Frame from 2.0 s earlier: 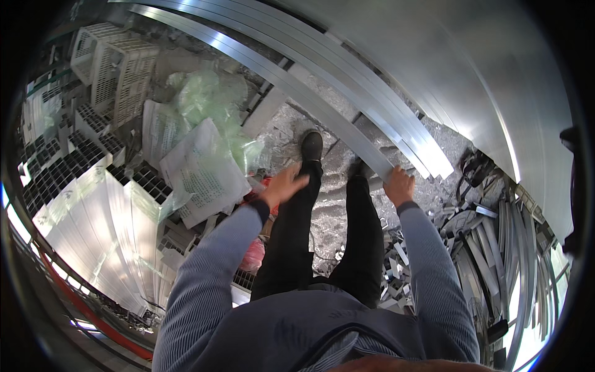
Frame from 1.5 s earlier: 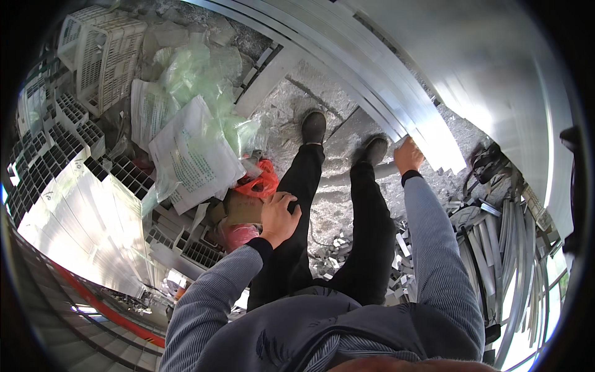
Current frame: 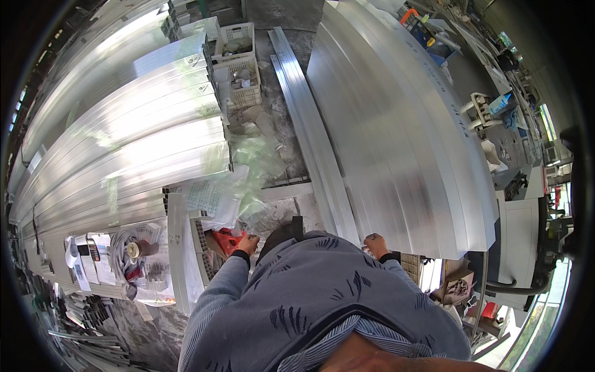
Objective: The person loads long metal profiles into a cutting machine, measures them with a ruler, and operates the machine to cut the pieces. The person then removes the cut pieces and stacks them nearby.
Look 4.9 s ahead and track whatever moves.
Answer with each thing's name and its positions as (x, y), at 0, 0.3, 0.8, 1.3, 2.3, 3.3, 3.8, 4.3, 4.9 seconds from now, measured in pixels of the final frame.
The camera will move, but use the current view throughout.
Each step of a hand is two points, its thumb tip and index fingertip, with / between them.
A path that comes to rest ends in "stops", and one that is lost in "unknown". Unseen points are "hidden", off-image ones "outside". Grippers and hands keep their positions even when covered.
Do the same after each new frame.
left hand: (258, 237)/(256, 239) (252, 269)/(250, 269) (265, 312)/(262, 310) (257, 346)/(257, 345) (242, 362)/(244, 360) (213, 367)/(216, 365) (177, 368)/(182, 366) (143, 371)/(143, 370) outside
right hand: (364, 241)/(365, 240) (370, 254)/(370, 252) (359, 260)/(360, 257) (324, 282)/(322, 275) (216, 294)/(215, 289) (165, 330)/(164, 327) (126, 319)/(126, 317) (116, 316)/(116, 312) (103, 323)/(103, 317)

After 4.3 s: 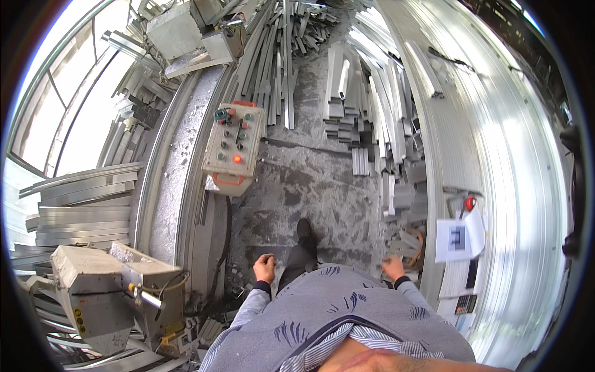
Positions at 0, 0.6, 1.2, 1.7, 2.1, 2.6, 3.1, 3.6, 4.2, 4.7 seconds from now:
long silver aluminium profile: hidden hidden hidden outside outside outside outside (222, 6) (215, 12) (195, 23)
left hand: (271, 257)/(272, 256) (252, 132)/(254, 131) (255, 86)/(254, 86) (232, 71)/(231, 71) (229, 91)/(229, 92) (228, 49)/(226, 50) (215, 28)/(210, 33) (216, 27)/(212, 32) (208, 37)/(204, 41) (175, 93)/(171, 96)
right hand: (383, 266)/(385, 264) (368, 200)/(374, 202) (348, 89)/(349, 90) (308, 67)/(309, 68) (244, 31)/(240, 24) (233, 32)/(234, 29) stops

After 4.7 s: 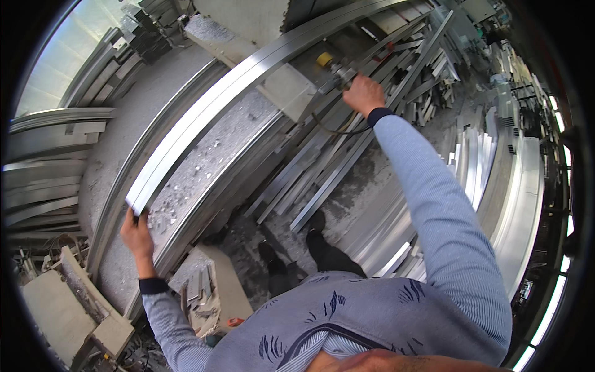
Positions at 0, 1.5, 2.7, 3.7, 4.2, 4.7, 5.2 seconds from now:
long silver aluminium profile: (265, 60) (154, 193) (148, 185) (132, 199) (109, 250) (148, 128) (148, 128)
left hand: (145, 212)/(137, 206) (151, 200)/(141, 184) (141, 234)/(117, 215) (142, 218)/(123, 200) (160, 232)/(130, 224) (226, 317)/(212, 311) (270, 338)/(257, 331)
right hand: (351, 90)/(359, 84) (355, 79)/(364, 74) (293, 90)/(297, 88) (259, 73)/(250, 82) (341, 235)/(341, 229) (322, 231)/(321, 227) (336, 241)/(333, 236)

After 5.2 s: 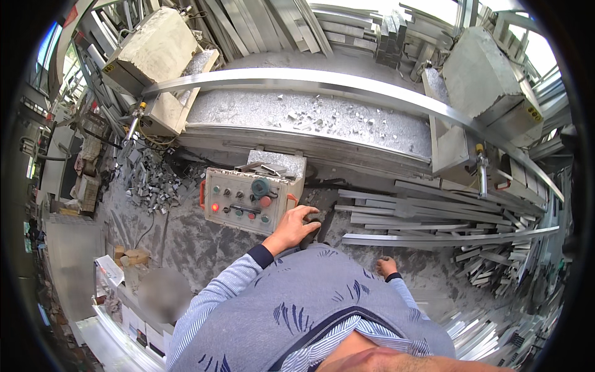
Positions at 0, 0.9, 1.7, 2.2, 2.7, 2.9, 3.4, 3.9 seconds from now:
long silver aluminium profile: (363, 86) (363, 86) (363, 86) (363, 86) (363, 86) (363, 86) (199, 76) (210, 76)
left hand: (317, 225)/(315, 211) (232, 229)/(233, 218) (177, 205)/(179, 201) (170, 180)/(173, 176) (144, 153)/(147, 149) (134, 148)/(136, 144) (127, 153)/(128, 151) (129, 157)/(130, 155)
right hand: (376, 261)/(377, 257) (350, 277)/(352, 274) (241, 193)/(244, 184) (201, 168)/(203, 158) (176, 154)/(180, 147) (166, 140)/(168, 132) (177, 92)/(173, 80) (186, 87)/(181, 79)

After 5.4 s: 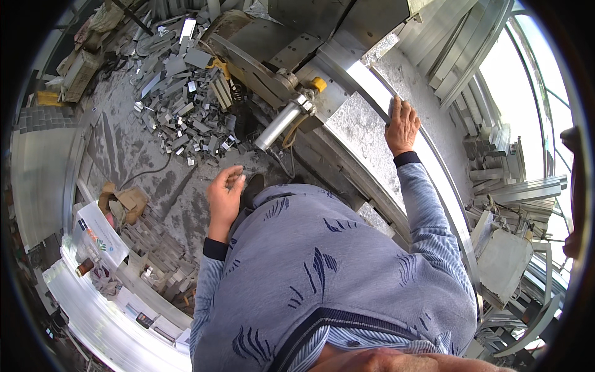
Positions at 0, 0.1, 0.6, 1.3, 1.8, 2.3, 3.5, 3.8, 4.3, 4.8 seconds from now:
long silver aluminium profile: (437, 167) (437, 169) (436, 164) (433, 155) (428, 134) (443, 163) (463, 240) stops
left hand: (243, 177)/(240, 169) (247, 176)/(243, 167) (248, 178)/(245, 170) (253, 180)/(251, 171) (233, 191)/(229, 183) (226, 187)/(225, 181) (322, 359)/(324, 357) (321, 322)/(324, 322) (342, 332)/(342, 333) (342, 313)/(343, 315)
right hand: (395, 120)/(397, 97) (395, 120)/(396, 96) (396, 121)/(399, 97) (399, 117)/(401, 97) (401, 116)/(400, 90) (398, 149)/(408, 119) (288, 308)/(301, 301) (288, 316)/(299, 309) (282, 313)/(293, 310) (287, 309)/(297, 305)

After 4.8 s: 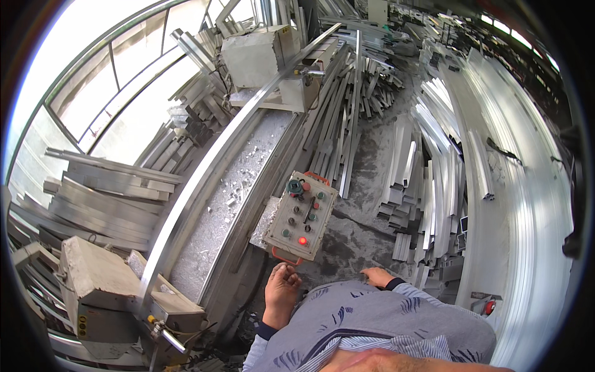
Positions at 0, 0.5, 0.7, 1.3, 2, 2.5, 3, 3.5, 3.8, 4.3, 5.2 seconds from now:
long silver aluminium profile: (221, 145) (221, 145) (221, 145) (221, 145) (221, 145) (196, 187) (203, 182) (205, 186) (205, 185) (205, 185) (189, 201)
left hand: (281, 268)/(284, 265) (268, 271)/(270, 269) (263, 270)/(265, 268) (259, 267)/(260, 266) (237, 261)/(238, 261) (178, 247)/(162, 237) (178, 241)/(163, 232) (169, 236)/(166, 229) (178, 234)/(167, 230) (178, 234)/(167, 229) (174, 240)/(162, 233)
right hand: (367, 282)/(361, 272) (363, 283)/(356, 274) (360, 285)/(353, 274) (346, 263)/(339, 254) (336, 249)/(328, 244) (336, 252)/(329, 244) (327, 265)/(322, 255) (327, 248)/(322, 241) (338, 223)/(338, 211) (336, 220)/(335, 213) (321, 225)/(320, 218)

